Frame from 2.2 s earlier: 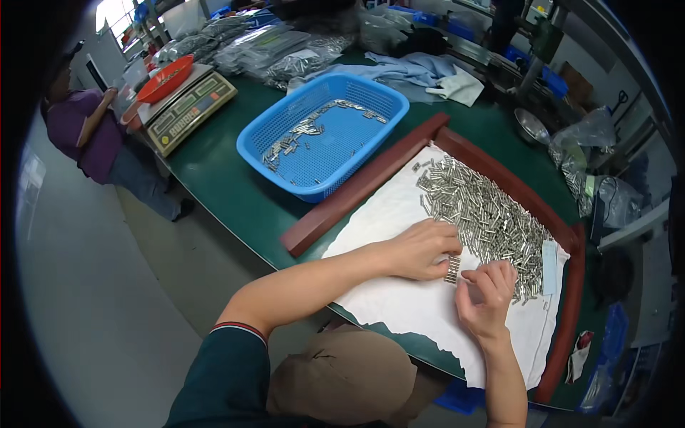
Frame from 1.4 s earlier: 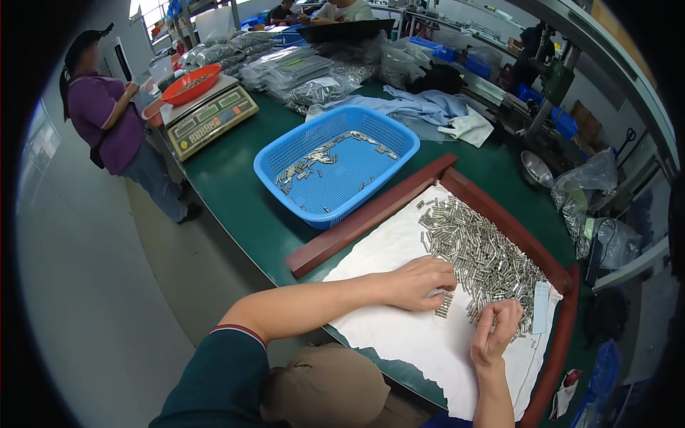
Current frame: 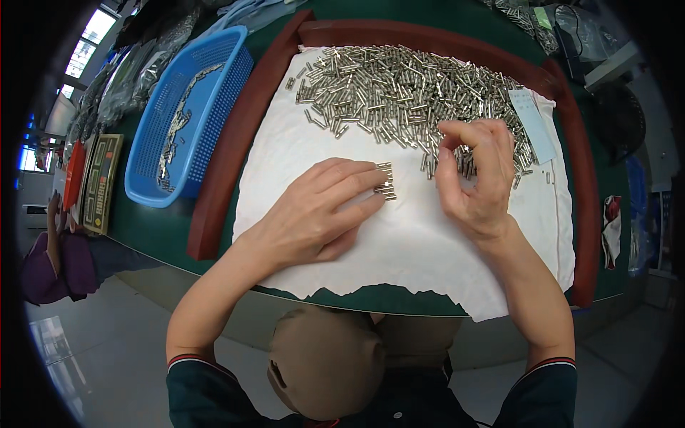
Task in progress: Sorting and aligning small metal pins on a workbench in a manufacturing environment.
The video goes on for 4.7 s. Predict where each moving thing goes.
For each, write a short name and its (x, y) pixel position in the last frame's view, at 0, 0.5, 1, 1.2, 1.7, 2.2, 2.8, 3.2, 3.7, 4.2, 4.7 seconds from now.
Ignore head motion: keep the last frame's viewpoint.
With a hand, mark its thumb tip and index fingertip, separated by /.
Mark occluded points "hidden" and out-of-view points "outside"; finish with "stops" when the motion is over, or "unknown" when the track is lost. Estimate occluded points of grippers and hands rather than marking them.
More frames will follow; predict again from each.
small bunch of silver metal pins: (385, 181) (382, 180) (384, 192) (388, 199) (385, 202) (389, 213) (388, 205) stops
left hand: (344, 224)/(378, 201) (357, 217)/(380, 179) (359, 248)/(384, 215) (359, 245)/(383, 213) (356, 221)/(380, 193) (356, 251)/(385, 225) (357, 246)/(379, 218) (356, 240)/(379, 211) (359, 247)/(381, 220) (369, 233)/(373, 185) (375, 223)/(378, 184)

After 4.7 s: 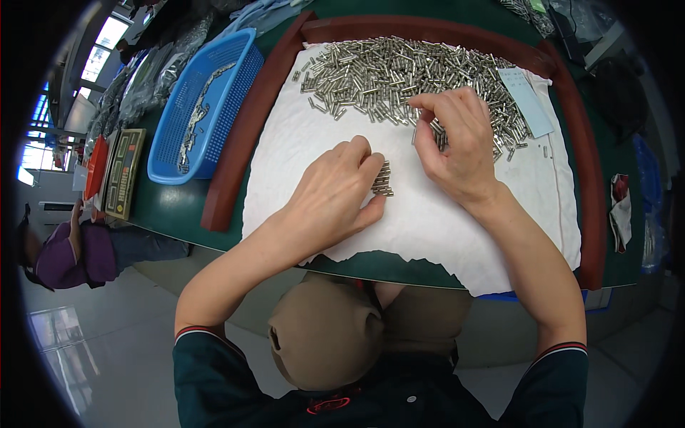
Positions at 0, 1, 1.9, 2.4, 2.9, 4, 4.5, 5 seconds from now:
small bunch of silver metal pins: (382, 179) (401, 165) (363, 129) (392, 150) (384, 147) hidden hidden hidden
left hand: (370, 198)/(373, 162) (376, 164)/(377, 155) (350, 116)/(378, 108) (373, 127)/(411, 129) (364, 119)/(401, 123) (321, 102)/(312, 61) (350, 116)/(352, 96) (362, 115)/(372, 101)
right hand: (424, 123)/(410, 105) (423, 125)/(411, 107) (410, 159)/(413, 158) (409, 141)/(404, 134) (411, 155)/(402, 140) (430, 132)/(419, 118) (420, 133)/(414, 124) (376, 124)/(389, 107)

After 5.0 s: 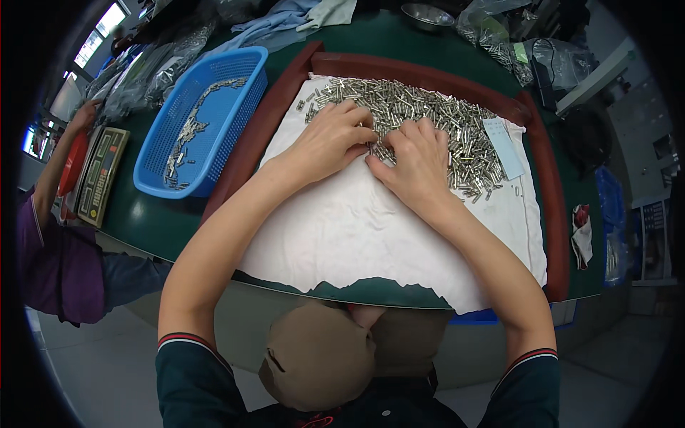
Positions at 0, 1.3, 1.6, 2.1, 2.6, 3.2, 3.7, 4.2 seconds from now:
small bunch of silver metal pins: (378, 147) (376, 199) (379, 199) (383, 203) (383, 203) (382, 202) (378, 194) (380, 207)
left hand: (360, 152)/(370, 140) (357, 200)/(362, 192) (359, 204)/(365, 194) (363, 207)/(374, 193) (363, 203)/(374, 192) (352, 192)/(362, 186) (343, 181)/(350, 176) (346, 189)/(349, 184)
right hand: (372, 162)/(385, 147) (390, 211)/(392, 206) (402, 205)/(405, 200) (401, 200)/(402, 195) (402, 204)/(401, 199) (380, 238)/(389, 178) (355, 249)/(377, 159) (387, 226)/(398, 164)

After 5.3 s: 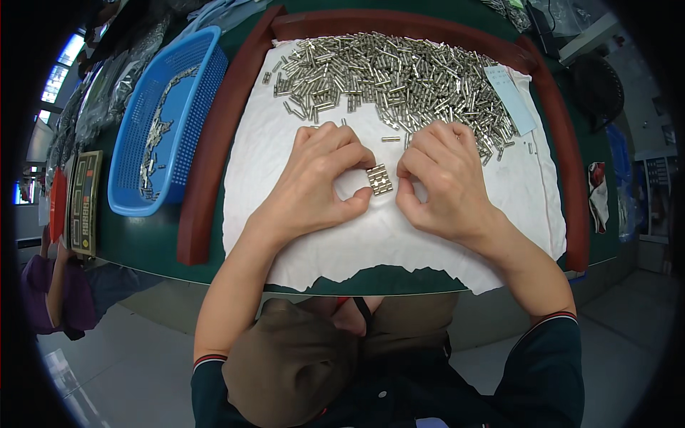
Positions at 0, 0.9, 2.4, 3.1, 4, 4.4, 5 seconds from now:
small bunch of silver metal pins: (379, 180) (386, 208) (376, 191) (381, 192) hidden hidden (367, 152)
left hand: (353, 194)/(360, 169) (324, 147)/(328, 147) (327, 146)/(331, 144) (363, 207)/(358, 180) (356, 187)/(365, 169) (354, 178)/(363, 169) (354, 138)/(370, 149)
right hand: (406, 180)/(406, 173) (379, 300)/(395, 200) (356, 254)/(381, 151) (437, 107)/(431, 81) (429, 120)/(421, 90) (424, 122)/(420, 90) (396, 164)/(382, 136)

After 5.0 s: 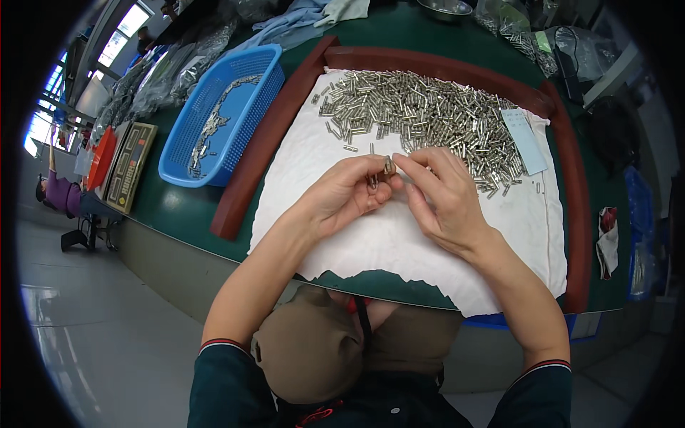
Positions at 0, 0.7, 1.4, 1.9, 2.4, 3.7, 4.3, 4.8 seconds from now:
small bunch of silver metal pins: (383, 171) (213, 116) hidden hidden hidden hidden hidden hidden
small bunch of silver metal pins: hidden hidden hidden hidden (409, 164) (390, 185) (384, 182) (384, 182)
left hand: (377, 160)/(388, 170) (211, 95)/(218, 86) (384, 131)/(380, 121) (392, 133)/(392, 119) (380, 161)/(390, 150) (380, 187)/(383, 179) (357, 205)/(370, 190) (280, 294)/(290, 262)
right hand: (409, 187)/(398, 160) (430, 173)/(423, 143) (433, 167)/(425, 148) (432, 169)/(425, 149) (430, 169)/(425, 154) (405, 198)/(406, 192) (418, 190)/(418, 186) (389, 283)/(372, 268)

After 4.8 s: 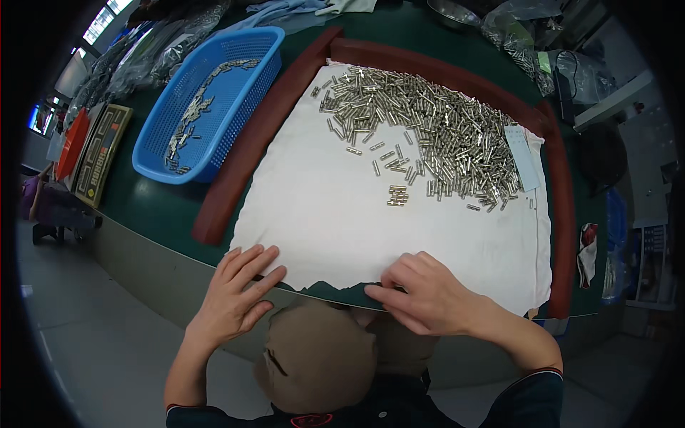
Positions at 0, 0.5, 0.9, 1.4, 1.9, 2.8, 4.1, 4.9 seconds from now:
small bunch of silver metal pins: (398, 196) (398, 196) (398, 196) (398, 196) (398, 196) (394, 201) (385, 216) (383, 239)
left hand: (268, 305)/(280, 271) (352, 184)/(363, 172) (353, 186)/(357, 180) (375, 223)/(379, 217) (366, 182)/(379, 170) (369, 192)/(386, 181) (346, 166)/(356, 159) (348, 165)/(357, 160)
right hand: (388, 294)/(372, 280) (418, 176)/(416, 168) (424, 214)/(428, 208) (425, 193)/(426, 190) (416, 185)/(417, 183) (414, 196)/(408, 191) (362, 283)/(398, 192) (403, 262)/(402, 232)

